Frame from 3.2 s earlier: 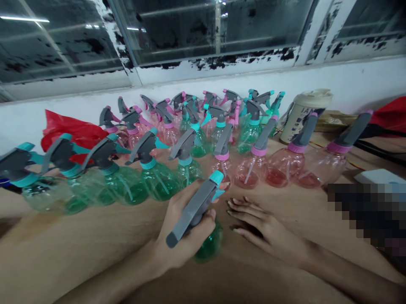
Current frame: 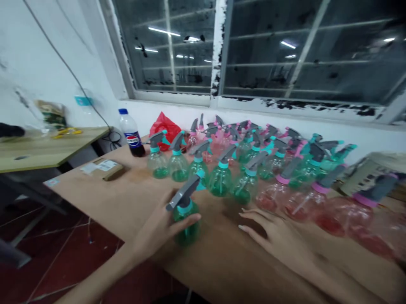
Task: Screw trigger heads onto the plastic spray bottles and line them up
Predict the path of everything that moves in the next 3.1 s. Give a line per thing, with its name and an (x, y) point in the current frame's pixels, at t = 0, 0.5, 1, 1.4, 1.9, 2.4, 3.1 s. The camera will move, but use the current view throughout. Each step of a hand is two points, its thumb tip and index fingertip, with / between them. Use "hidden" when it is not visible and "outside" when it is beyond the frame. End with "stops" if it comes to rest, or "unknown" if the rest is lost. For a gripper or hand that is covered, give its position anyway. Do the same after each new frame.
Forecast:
green spray bottle with grey trigger: (186, 216) (123, 170) (139, 160) (138, 159) (138, 154) stops
green spray bottle with grey trigger: (157, 159) (157, 159) (157, 159) (157, 159) (155, 161) (150, 190) (269, 238)
left hand: (195, 216)/(192, 192) (126, 164)/(121, 164) (139, 152)/(139, 148) (133, 152)/(127, 145) (160, 161)/(154, 151) (157, 192)/(146, 179) (294, 237)/(286, 203)
right hand: (246, 227)/(241, 218) (177, 213)/(175, 208) (177, 212)/(174, 209) (179, 212)/(176, 207) (179, 219)/(176, 213) (186, 229)/(186, 214) (258, 267)/(256, 221)

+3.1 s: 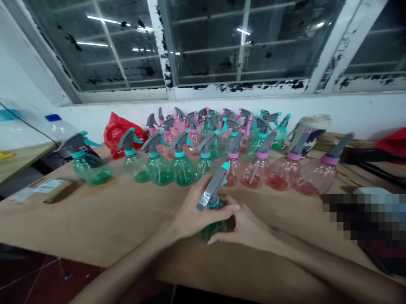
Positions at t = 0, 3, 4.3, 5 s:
green spray bottle with grey trigger: (214, 213) (207, 198) hidden (207, 199)
left hand: (233, 205)/(226, 178) (214, 187)/(215, 179) unknown

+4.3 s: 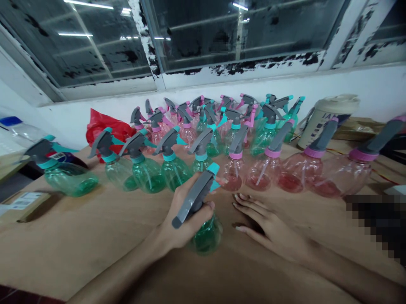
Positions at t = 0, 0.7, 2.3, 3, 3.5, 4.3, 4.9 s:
green spray bottle with grey trigger: hidden (204, 219) hidden (204, 221) (206, 221) (200, 235) (107, 250)
right hand: (242, 229)/(233, 204) (242, 229)/(233, 204) (242, 229)/(233, 204) (242, 229)/(233, 204) (242, 229)/(233, 204) (239, 230)/(232, 205) (177, 218)/(179, 201)

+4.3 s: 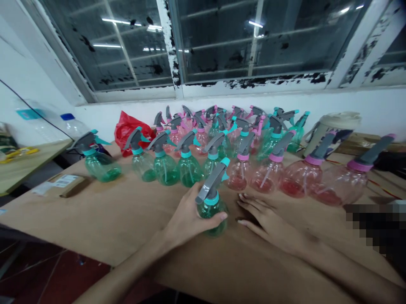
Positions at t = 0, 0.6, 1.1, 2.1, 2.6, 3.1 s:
green spray bottle with grey trigger: (212, 209) (155, 212) (109, 185) (119, 168) (116, 167) (118, 164)
green spray bottle with grey trigger: (141, 160) (141, 160) (141, 160) (138, 166) (128, 181) (137, 217)
left hand: (224, 213)/(216, 187) (158, 219)/(156, 198) (109, 186)/(103, 180) (119, 170)/(113, 162) (111, 172)/(102, 160) (144, 209)/(142, 173)
right hand: (242, 223)/(236, 201) (190, 202)/(192, 191) (128, 178)/(139, 162) (132, 166)/(141, 150) (118, 183)/(131, 165) (139, 222)/(150, 204)

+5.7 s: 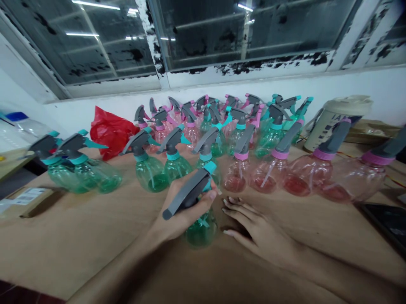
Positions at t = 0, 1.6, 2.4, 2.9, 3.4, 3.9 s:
left hand: (217, 193)/(215, 190) (207, 198)/(215, 189) (211, 196)/(212, 176) (211, 194)/(216, 168) (206, 201)/(211, 195) (211, 197)/(215, 182)

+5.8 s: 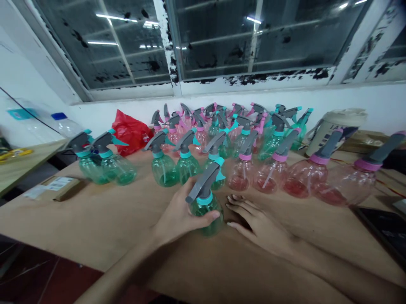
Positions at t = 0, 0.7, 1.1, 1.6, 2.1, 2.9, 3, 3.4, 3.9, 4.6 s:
green spray bottle with grey trigger: (206, 208) (128, 194) (136, 175) (138, 170) (141, 165) stops
green spray bottle with grey trigger: (162, 164) (162, 164) (162, 164) (162, 164) (162, 164) (163, 171) (161, 177) (168, 218) (214, 209) (223, 200)
left hand: (217, 211)/(210, 180) (126, 195)/(120, 185) (135, 176)/(129, 169) (135, 171)/(128, 160) (121, 207)/(119, 196) (134, 185)/(122, 175) (137, 189)/(126, 175) (184, 205)/(181, 176) (224, 189)/(234, 171) (230, 185)/(234, 183)
right hand: (233, 224)/(227, 206) (167, 185)/(169, 172) (155, 174)/(164, 154) (151, 174)/(170, 152) (153, 172)/(171, 154) (155, 177)/(169, 160) (154, 183)/(167, 166) (162, 237)/(175, 204) (240, 228)/(234, 202) (245, 223)/(239, 203)

